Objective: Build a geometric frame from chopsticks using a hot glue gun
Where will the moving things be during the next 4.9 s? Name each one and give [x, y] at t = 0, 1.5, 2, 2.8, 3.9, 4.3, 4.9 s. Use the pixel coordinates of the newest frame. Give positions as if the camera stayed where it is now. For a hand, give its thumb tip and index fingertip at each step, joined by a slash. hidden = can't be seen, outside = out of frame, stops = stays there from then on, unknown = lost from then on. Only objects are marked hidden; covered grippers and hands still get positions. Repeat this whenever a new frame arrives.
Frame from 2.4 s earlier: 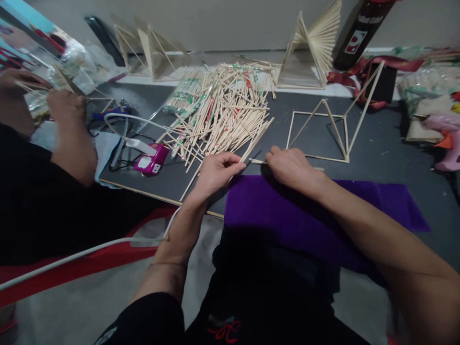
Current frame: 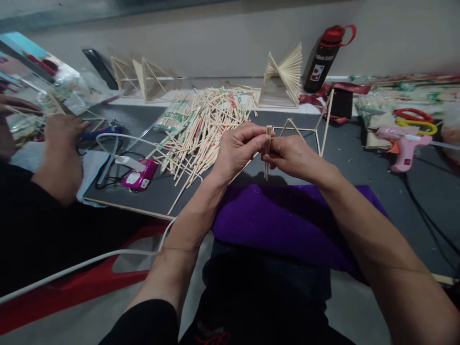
wooden chopstick: [268, 150] [305, 91] [307, 98] [311, 121] [310, 126] [307, 127] [303, 131]
wooden chopstick: [270, 150] [306, 91] [309, 98] [313, 121] [312, 127] [309, 127] [305, 132]
left hand: [270, 135]/[273, 138] [304, 74]/[305, 77] [308, 76]/[305, 81] [311, 103]/[306, 105] [307, 111]/[302, 112] [303, 118]/[298, 118] [295, 124]/[294, 119]
right hand: [266, 158]/[266, 164] [365, 82]/[359, 83] [351, 89]/[349, 92] [342, 95]/[338, 105] [328, 105]/[324, 113] [305, 117]/[302, 121] [292, 129]/[294, 133]

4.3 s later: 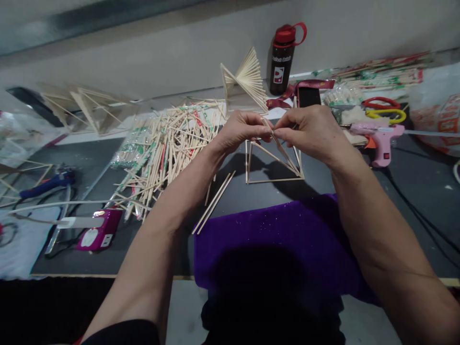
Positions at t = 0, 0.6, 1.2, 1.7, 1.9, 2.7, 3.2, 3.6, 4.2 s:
wooden chopstick: [279, 144] [276, 149] [276, 153] [285, 116] [289, 110] [280, 114] [245, 98] [236, 89] [228, 100]
wooden chopstick: [281, 144] [278, 149] [278, 153] [287, 116] [291, 111] [282, 115] [294, 99] [322, 131] [222, 105]
left hand: [273, 132]/[269, 132] [266, 141]/[264, 135] [259, 133]/[260, 128] [235, 99]/[235, 95] [239, 121]/[242, 116] [268, 140]/[272, 139] [252, 119]/[250, 123] [239, 87]/[236, 94] [226, 96]/[226, 101]
right hand: [274, 132]/[272, 136] [264, 146]/[268, 148] [265, 149]/[269, 152] [275, 117]/[285, 122] [276, 109]/[288, 112] [271, 117]/[277, 121] [288, 96]/[289, 103] [347, 84]/[339, 125] [312, 20]/[258, 53]

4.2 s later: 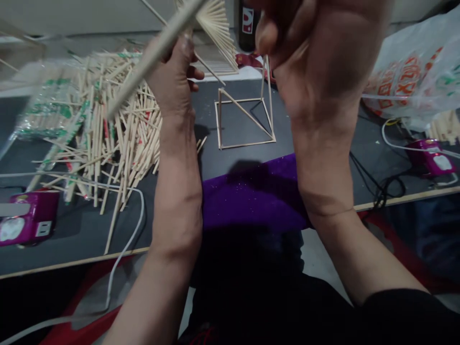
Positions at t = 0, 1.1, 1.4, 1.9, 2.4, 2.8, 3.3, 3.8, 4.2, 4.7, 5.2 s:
wooden chopstick: [184, 43] [183, 39] [164, 26] [163, 25] [168, 27] [155, 14] [159, 19] [152, 9] [155, 12] [148, 27] [149, 26]
wooden chopstick: [172, 31] [247, 172] [250, 171] stops
pink hot glue gun: [336, 103] [336, 103] [336, 103] [335, 103] [344, 108] [351, 74] [331, 78] [336, 67] outside [268, 14] [265, 25]
left hand: [181, 36]/[182, 42] [178, 28]/[178, 38] [179, 35]/[179, 43] [180, 42]/[180, 45] [187, 41]/[185, 47] [186, 41]/[185, 48] [184, 39]/[184, 46] [179, 37]/[179, 41] [179, 11]/[180, 34] outside/[163, 33] [153, 0]/[169, 36]
right hand: outside [269, 192]/[265, 186] [284, 155]/[283, 155] [329, 120]/[336, 118] [331, 127]/[349, 120] [355, 84]/[335, 95] [321, 100]/[320, 90] [332, 70]/[318, 75] [282, 0]/[273, 22] [263, 18]/[257, 54] [262, 33]/[262, 67]

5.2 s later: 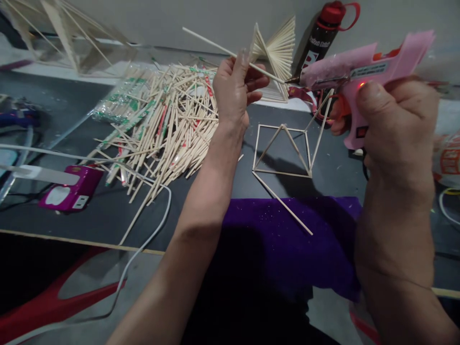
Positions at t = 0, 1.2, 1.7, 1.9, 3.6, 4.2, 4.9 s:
wooden chopstick: [234, 55] [235, 56] [234, 56] [237, 57] [250, 87] [247, 89] [251, 91]
pink hot glue gun: [362, 79] [359, 80] [360, 79] [358, 79] hidden [394, 63] [367, 67]
left hand: [245, 36]/[248, 65] [252, 30]/[248, 65] [242, 34]/[248, 65] [241, 31]/[249, 65] [254, 108]/[258, 111] [251, 107]/[251, 113] [251, 110]/[251, 115]
right hand: [353, 84]/[337, 111] [354, 86]/[336, 124] [349, 84]/[336, 122] [345, 85]/[333, 121] unknown

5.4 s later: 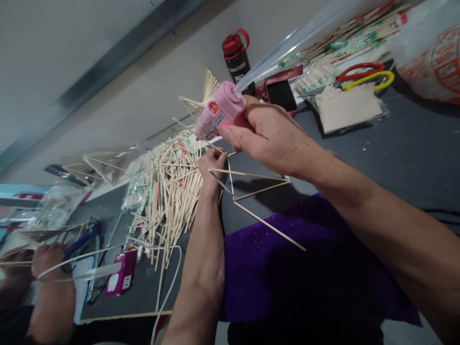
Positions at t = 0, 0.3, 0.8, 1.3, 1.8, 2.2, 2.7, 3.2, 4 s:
wooden chopstick: [202, 138] [205, 138] [211, 141] [214, 142] [216, 143] [216, 142] [208, 134] [210, 134] [205, 141]
pink hot glue gun: [221, 113] [221, 115] [221, 116] [222, 119] [223, 121] [223, 121] [226, 124] [227, 123] [229, 108]
left hand: [224, 155]/[223, 159] [226, 156]/[227, 157] [227, 157]/[228, 159] [228, 156]/[230, 156] [228, 156]/[230, 156] [228, 156]/[231, 155] [228, 157]/[232, 154] [227, 154]/[229, 151] [195, 159]/[201, 153]
right hand: [224, 126]/[228, 137] [224, 127]/[227, 138] [223, 130]/[233, 144] [226, 134]/[237, 149] [224, 137]/[235, 149] [223, 136]/[236, 149] [226, 139]/[240, 155] [226, 135]/[239, 153] [227, 127]/[238, 136]

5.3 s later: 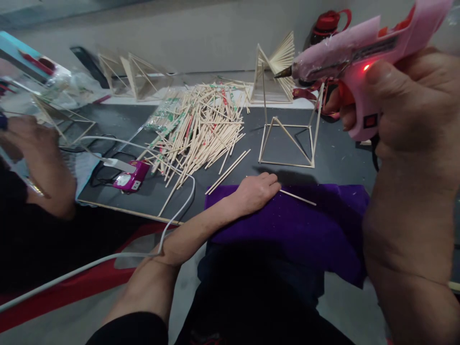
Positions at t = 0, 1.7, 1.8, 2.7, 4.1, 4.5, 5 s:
wooden chopstick: [282, 191] [311, 55] [293, 57] [221, 43] [228, 54] [229, 54] [233, 57]
pink hot glue gun: [363, 62] hidden [375, 33] [351, 61] [350, 65] stops
left hand: [273, 188]/[274, 190] [348, 92]/[349, 84] [339, 89]/[344, 79] [263, 47]/[255, 46] [260, 52]/[252, 53] [261, 52]/[254, 56] [262, 50]/[255, 57]

